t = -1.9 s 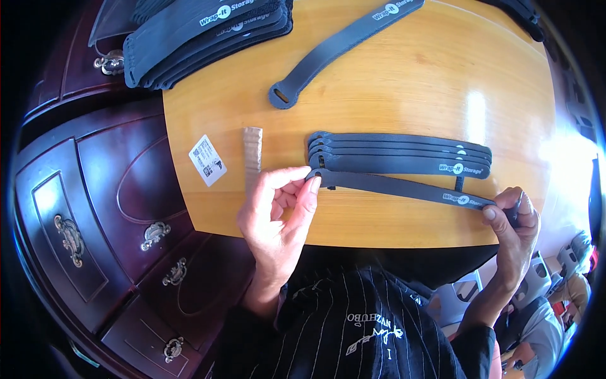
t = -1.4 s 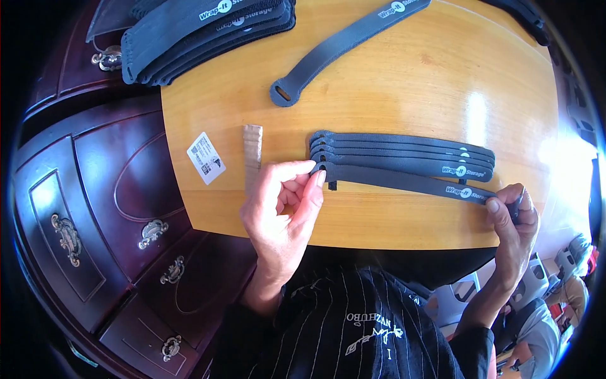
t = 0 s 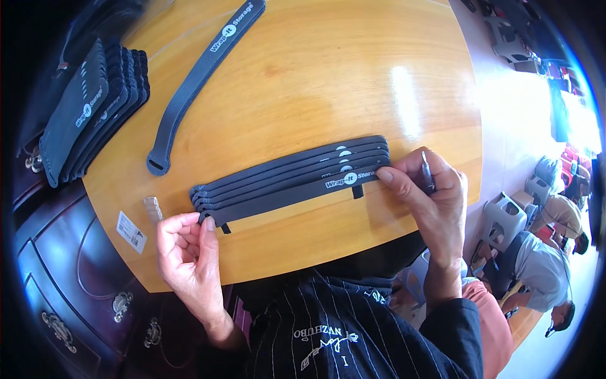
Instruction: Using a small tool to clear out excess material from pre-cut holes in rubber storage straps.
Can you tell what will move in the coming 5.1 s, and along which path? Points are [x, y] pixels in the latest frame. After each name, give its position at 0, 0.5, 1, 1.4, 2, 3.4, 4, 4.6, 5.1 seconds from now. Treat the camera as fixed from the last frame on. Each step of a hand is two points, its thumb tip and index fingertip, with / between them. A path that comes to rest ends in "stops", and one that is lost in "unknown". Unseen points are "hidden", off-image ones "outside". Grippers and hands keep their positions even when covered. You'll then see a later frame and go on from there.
gray Wrap-It storage strap: [192, 82] [192, 82] [192, 82] [192, 82] [192, 82] [233, 242] [249, 284] [236, 271] [218, 244]
small metal trimming tool: [427, 173] [419, 171] [407, 169] [424, 155] [350, 165] [368, 317] [415, 307] [403, 273] [352, 268]
left hand: [210, 221]/[195, 220] [210, 222]/[192, 219] [207, 222]/[194, 226] [213, 215]/[206, 218] [284, 230]/[262, 172] [297, 328]/[304, 287] [356, 322]/[345, 303] [343, 297]/[330, 280] [317, 254]/[292, 233]
right hand: [382, 174]/[395, 177] [380, 169]/[397, 175] [374, 168]/[393, 171] [383, 162]/[394, 161] [329, 167]/[361, 172] [356, 342]/[370, 300] [401, 324]/[383, 320] [392, 291]/[366, 295] [358, 280]/[355, 264]

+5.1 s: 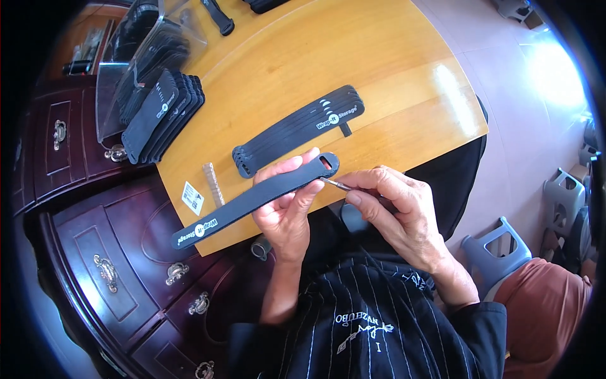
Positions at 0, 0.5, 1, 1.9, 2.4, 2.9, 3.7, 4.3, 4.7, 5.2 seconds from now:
gray Wrap-It storage strap: [256, 197] [262, 204] [264, 205] [300, 241] [317, 231] [335, 236] [329, 248] [285, 265] [235, 203] [228, 191]
gray Wrap-It storage strap: hidden hidden hidden hidden hidden hidden hidden [357, 270] [351, 268] [343, 266]
small metal trimming tool: [345, 188] [349, 184] [348, 186] [346, 186] [343, 174] [344, 176] [346, 177] [342, 193] [334, 202] [334, 201]
left hand: [318, 182]/[292, 161] [328, 181]/[301, 160] [329, 183]/[302, 162] [331, 187]/[309, 183] [335, 176]/[321, 176] [331, 188]/[333, 186] [337, 203]/[336, 200] [333, 229]/[320, 221] [295, 214]/[289, 186] [332, 212]/[325, 182]
right hand: [352, 200]/[348, 185] [362, 198]/[351, 175] [362, 201]/[352, 179] [356, 201]/[348, 176] [350, 188]/[343, 172] [352, 185]/[346, 174] [358, 186]/[350, 174] [353, 200]/[343, 186] [344, 213]/[339, 199] [347, 210]/[336, 191]

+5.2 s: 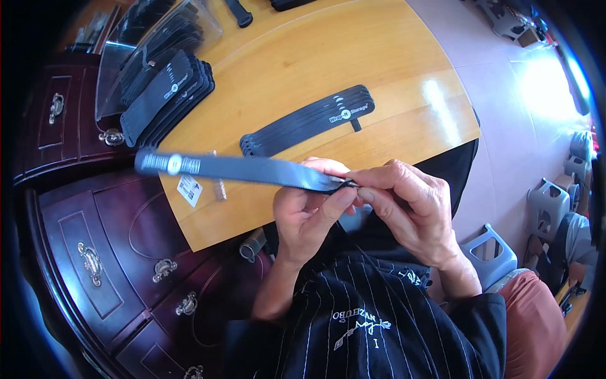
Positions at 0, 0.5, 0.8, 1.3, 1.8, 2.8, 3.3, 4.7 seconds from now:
gray Wrap-It storage strap: [248, 170] [252, 150] [269, 115] [272, 130] [329, 101] [373, 13] [357, 24] [357, 24]
gray Wrap-It storage strap: [360, 249] [359, 250] [359, 252] [360, 256] [325, 199] [211, 197] [92, 190] [288, 185]
small metal trimming tool: [354, 185] [340, 171] [332, 163] [397, 156] [336, 148] [337, 18] [367, 31] [356, 180]
left hand: [351, 196]/[344, 168] [328, 181]/[339, 162] [329, 168]/[347, 179] [290, 182]/[315, 174] [298, 176]/[335, 205] [231, 255]/[218, 279] [167, 279]/[236, 279] [338, 179]/[319, 155]
right hand: [365, 194]/[358, 175] [356, 182]/[345, 164] [357, 182]/[344, 160] [374, 180]/[371, 135] [328, 157]/[318, 137] [339, 25]/[348, 19] [354, 45]/[370, 33] [365, 195]/[361, 174]

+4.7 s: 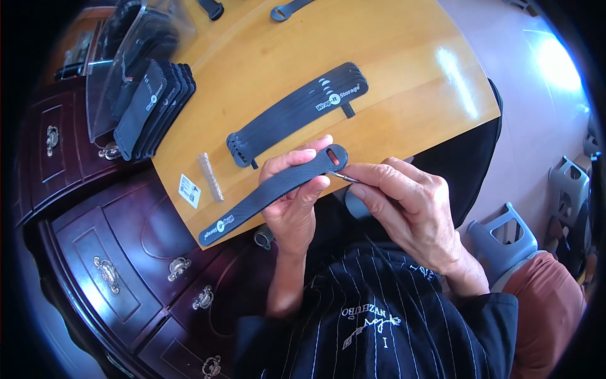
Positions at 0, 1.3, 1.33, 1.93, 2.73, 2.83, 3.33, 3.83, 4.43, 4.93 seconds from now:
gray Wrap-It storage strap: [270, 190] [270, 207] [269, 208] [301, 234] [338, 226] [336, 230] [328, 244] [257, 229] [258, 176] [264, 154]
small metal trimming tool: [347, 178] [350, 183] [349, 183] [349, 180] [352, 168] [354, 169] [362, 173] [358, 193] [380, 199] [367, 217]
left hand: [325, 178]/[302, 151] [328, 181]/[301, 164] [329, 182]/[301, 165] [336, 180]/[320, 177] [333, 179]/[335, 173] [338, 183]/[342, 179] [348, 198]/[349, 193] [339, 221]/[326, 203] [374, 199]/[374, 191] [348, 227]/[358, 232]
right hand: [359, 194]/[353, 171] [361, 199]/[351, 172] [361, 199]/[352, 173] [362, 194]/[352, 171] [361, 178]/[349, 173] [363, 178]/[354, 168] [369, 180]/[363, 162] [369, 204]/[355, 182] [392, 214]/[384, 188] [381, 225]/[371, 191]

